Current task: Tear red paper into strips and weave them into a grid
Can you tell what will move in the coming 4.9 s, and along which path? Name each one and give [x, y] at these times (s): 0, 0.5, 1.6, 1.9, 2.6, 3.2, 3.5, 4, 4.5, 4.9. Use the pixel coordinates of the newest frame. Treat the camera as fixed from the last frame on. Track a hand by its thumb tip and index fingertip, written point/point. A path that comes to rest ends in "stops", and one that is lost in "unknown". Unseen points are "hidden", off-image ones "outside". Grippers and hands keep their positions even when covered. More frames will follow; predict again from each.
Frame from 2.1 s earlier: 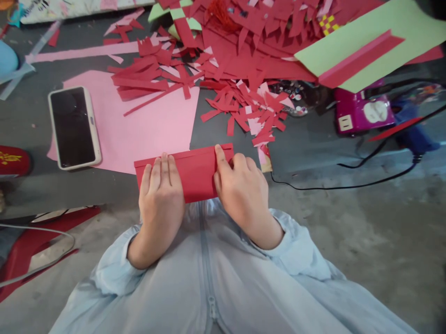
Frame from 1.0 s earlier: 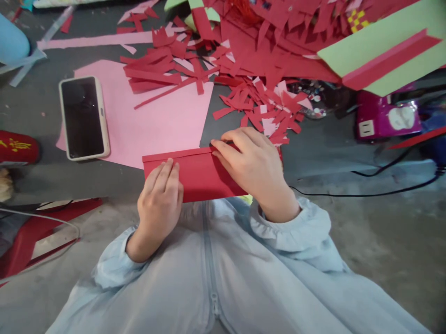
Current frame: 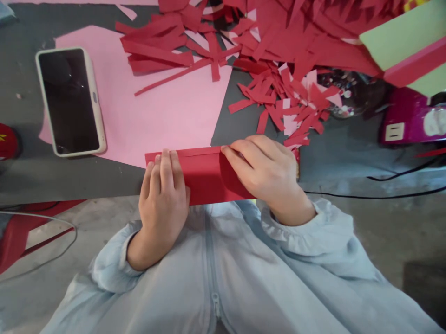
left hand: [175, 182]/[178, 150] [184, 177]/[200, 149] [205, 172]/[223, 144] [204, 171]/[222, 146] [203, 170]/[221, 147] [204, 169]/[212, 147] [199, 171]/[215, 147] [205, 174]/[224, 152] [166, 180]/[174, 162] [155, 166]/[163, 153]
right hand: [233, 153]/[222, 155] [231, 157]/[227, 162] [259, 150]/[248, 157] [260, 150]/[248, 157] [262, 151]/[249, 153] [262, 150]/[248, 154] [261, 150]/[248, 154] [260, 149]/[248, 155] [258, 147]/[246, 149] [243, 149]/[232, 151]

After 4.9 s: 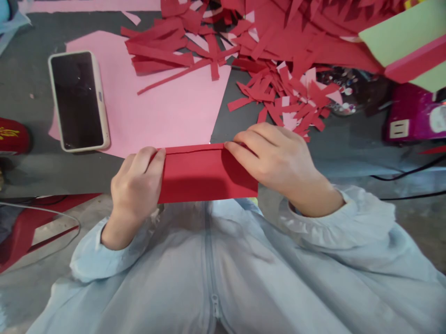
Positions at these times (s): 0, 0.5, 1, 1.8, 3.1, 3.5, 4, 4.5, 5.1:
left hand: [156, 162]/[163, 150] [155, 158]/[160, 160] [155, 173]/[166, 157] [162, 183]/[178, 147] [177, 184]/[184, 152] [202, 177]/[215, 149] [208, 174]/[220, 147] [216, 172]/[230, 143] [219, 173]/[240, 143]
right hand: [241, 146]/[231, 148] [239, 150]/[230, 154] [239, 150]/[230, 156] [235, 151]/[231, 157] [238, 157]/[226, 157] [240, 161]/[228, 150] [252, 161]/[241, 141] [263, 157]/[256, 139] [276, 156]/[272, 140]

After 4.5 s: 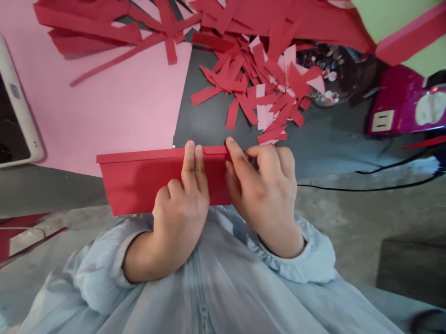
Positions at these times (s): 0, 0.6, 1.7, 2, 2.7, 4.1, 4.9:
folded red paper sheet: [171, 181] [172, 180] [173, 182] [170, 183] [143, 176] [141, 164] [141, 162]
left hand: [182, 183]/[199, 147] [185, 184]/[210, 146] [182, 191]/[197, 161] [165, 191]/[173, 165] [146, 173]/[144, 137] [146, 137]/[135, 120] [142, 125]/[133, 121]
right hand: [233, 164]/[226, 143] [248, 162]/[243, 143] [235, 154]/[224, 144] [228, 153]/[217, 148] [207, 182]/[207, 183] [197, 177]/[201, 187] [197, 176]/[201, 185]

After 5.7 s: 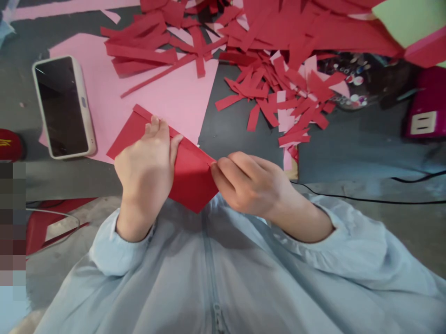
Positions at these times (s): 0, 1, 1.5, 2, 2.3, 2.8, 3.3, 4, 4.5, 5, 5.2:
left hand: [175, 137]/[163, 121] [167, 141]/[167, 122] [174, 150]/[166, 120] [168, 149]/[166, 120] [168, 140]/[165, 121] [174, 129]/[163, 126] [184, 135]/[160, 121] [192, 142]/[160, 120] [198, 147]/[160, 117] stops
right hand: [218, 168]/[221, 178] [200, 162]/[200, 167] [204, 157]/[199, 157] [198, 164]/[193, 162] [198, 163]/[193, 162] [197, 164]/[192, 161] [197, 162]/[193, 159] [212, 168]/[208, 164] [219, 175]/[217, 169] [217, 175]/[210, 160] [219, 174]/[212, 162]

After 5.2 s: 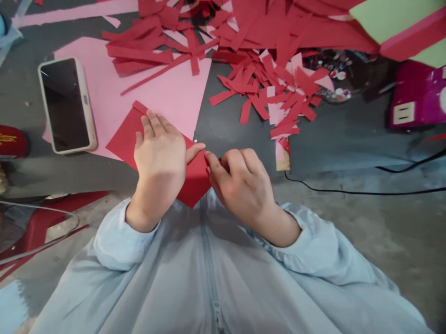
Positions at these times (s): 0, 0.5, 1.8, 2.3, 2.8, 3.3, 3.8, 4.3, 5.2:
folded red paper sheet: [166, 155] [165, 154] [165, 156] [168, 156] [166, 156] [167, 160] [165, 159] [153, 160] [207, 303]
left hand: [196, 143]/[161, 113] [196, 143]/[160, 113] [178, 128]/[161, 113] [157, 129]/[160, 122] [151, 145]/[152, 146] [155, 161]/[162, 155] [172, 147]/[168, 124] [156, 147]/[161, 127] [151, 306]/[179, 288]
right hand: [214, 167]/[208, 155] [229, 176]/[230, 179] [229, 181]/[224, 174] [233, 182]/[227, 180] [231, 176]/[231, 179] [199, 161]/[201, 156] [200, 162]/[200, 156] [204, 164]/[199, 158] unknown

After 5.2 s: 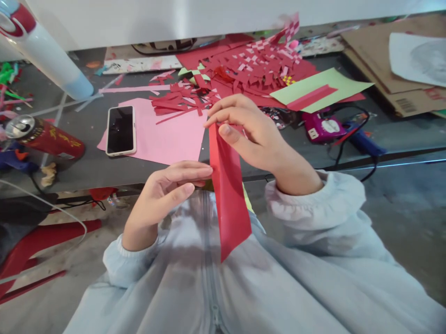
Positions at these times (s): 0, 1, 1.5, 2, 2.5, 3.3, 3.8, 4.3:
folded red paper sheet: [228, 186] [229, 183] [221, 176] [223, 175] [222, 174] [226, 177] [221, 176] [221, 178]
left hand: [200, 186]/[214, 174] [213, 153]/[204, 157] [208, 152]/[205, 156] [211, 154]/[205, 158] [208, 152]/[204, 156] [208, 151]/[203, 155] [206, 147]/[202, 151] [208, 153]/[202, 156]
right hand: [221, 128]/[202, 128] [208, 156]/[208, 158] [206, 153]/[208, 157] [209, 152]/[210, 155] [207, 152]/[210, 155] [207, 157]/[215, 159] [202, 151]/[213, 155] [203, 158]/[222, 159]

